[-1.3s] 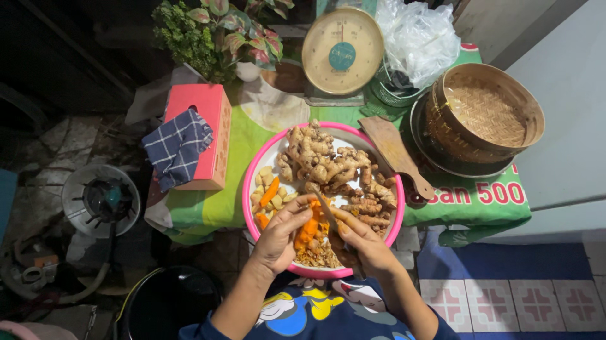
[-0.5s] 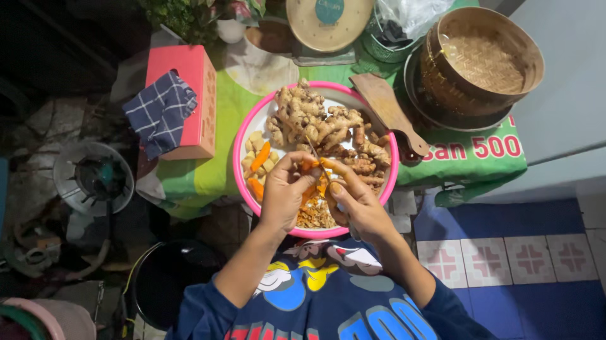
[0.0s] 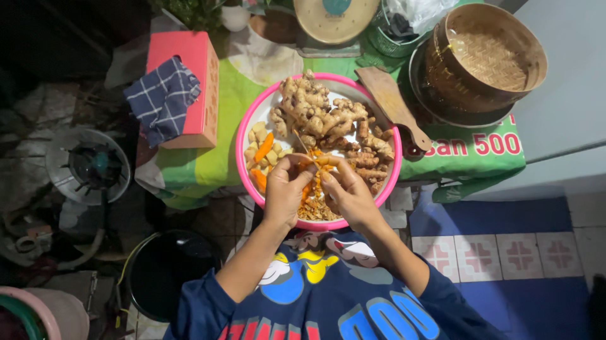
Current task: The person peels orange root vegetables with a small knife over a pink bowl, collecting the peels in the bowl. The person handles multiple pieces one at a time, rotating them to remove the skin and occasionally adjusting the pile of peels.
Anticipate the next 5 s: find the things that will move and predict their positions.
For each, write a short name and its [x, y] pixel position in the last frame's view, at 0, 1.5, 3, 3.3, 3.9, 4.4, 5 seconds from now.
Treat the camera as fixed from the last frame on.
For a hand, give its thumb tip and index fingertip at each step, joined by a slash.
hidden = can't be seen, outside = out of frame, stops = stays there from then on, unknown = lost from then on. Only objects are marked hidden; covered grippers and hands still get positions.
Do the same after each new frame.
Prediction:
small knife: [312, 160] [346, 171] [318, 183] [317, 181] [320, 181] [325, 170] [315, 181]
left hand: [313, 168]/[309, 162] [313, 199]/[316, 196] [306, 189]/[308, 179] [308, 186]/[309, 179] [310, 183]/[312, 177] [313, 184]/[315, 177] [308, 188]/[308, 179]
right hand: [324, 178]/[319, 162] [354, 173]/[344, 171] [325, 198]/[321, 176] [326, 196]/[321, 178] [326, 194]/[320, 175] [334, 181]/[326, 182] [323, 198]/[319, 180]

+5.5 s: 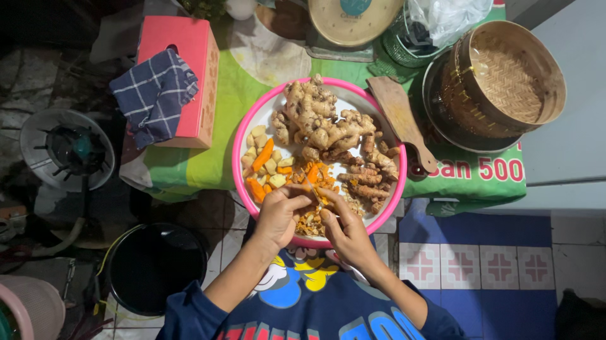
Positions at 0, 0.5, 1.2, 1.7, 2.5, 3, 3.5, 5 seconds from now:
small knife: [316, 195] [329, 185] [317, 189] [315, 189] [314, 196] [317, 196] [331, 184] [348, 197]
right hand: [323, 214]/[319, 194] [337, 202]/[327, 197] [326, 208]/[323, 188] [323, 209]/[323, 194] [322, 213]/[319, 192] [323, 214]/[322, 194] [342, 200]/[331, 197] [349, 210]/[348, 194]

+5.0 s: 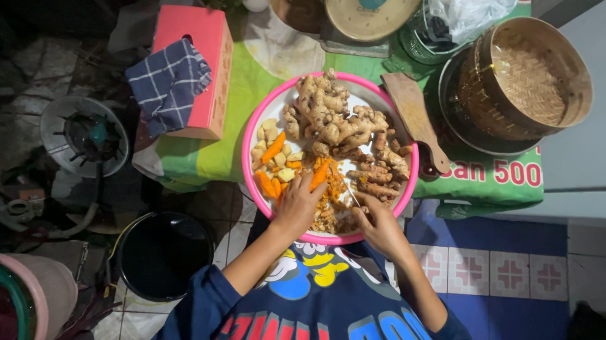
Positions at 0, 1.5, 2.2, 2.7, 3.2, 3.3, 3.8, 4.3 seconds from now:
small knife: [354, 197] hidden [327, 126] [367, 116] [412, 122] [409, 124] [339, 126] [349, 108]
orange turmeric root: [319, 176] [306, 173] stops
large branched ginger root: [353, 126] [353, 126] [371, 127] [344, 121] [372, 111] [371, 111] [378, 106] [389, 94]
knobby ginger root: [321, 98] [321, 98] [321, 98] [327, 102] [337, 97] stops
pile of orange peels: [329, 206] [295, 215] [321, 225] stops
left hand: [310, 199]/[325, 182] [278, 158]/[267, 141] [284, 161]/[273, 138] [283, 161]/[272, 138] [285, 160]/[272, 137] [285, 160]/[271, 138] [261, 153]/[250, 139] [250, 151]/[253, 129]
right hand: [355, 211]/[355, 194] [308, 195]/[301, 185] [317, 142]/[345, 104] [348, 133]/[360, 112] [391, 136]/[403, 119] [393, 140]/[411, 122] [348, 136]/[343, 114] [341, 130]/[354, 107]

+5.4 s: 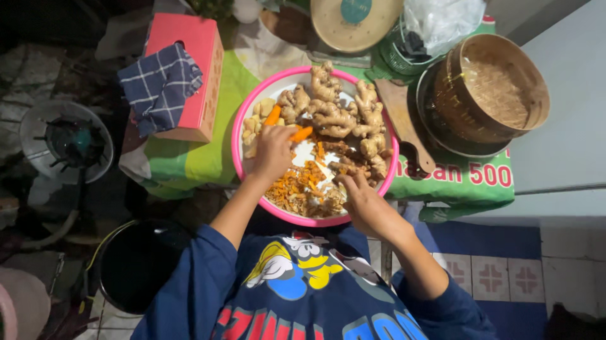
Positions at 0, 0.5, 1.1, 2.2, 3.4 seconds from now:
small knife: hidden hidden hidden [411, 141] [340, 209]
wooden cutting board: [402, 121] [402, 121] [402, 121] [404, 114] [321, 175]
orange turmeric root: [301, 134] [277, 156] [291, 157] [299, 160] hidden
pile of orange peels: [305, 190] [299, 187] [312, 186] [314, 180] [314, 180]
left hand: [286, 140]/[297, 128] [271, 167]/[275, 154] [275, 175]/[284, 164] [295, 185]/[294, 171] [273, 178]/[273, 167]
right hand: [350, 205]/[339, 177] [330, 207]/[316, 196] [325, 196]/[317, 186] [405, 160]/[426, 143] [359, 226]/[360, 219]

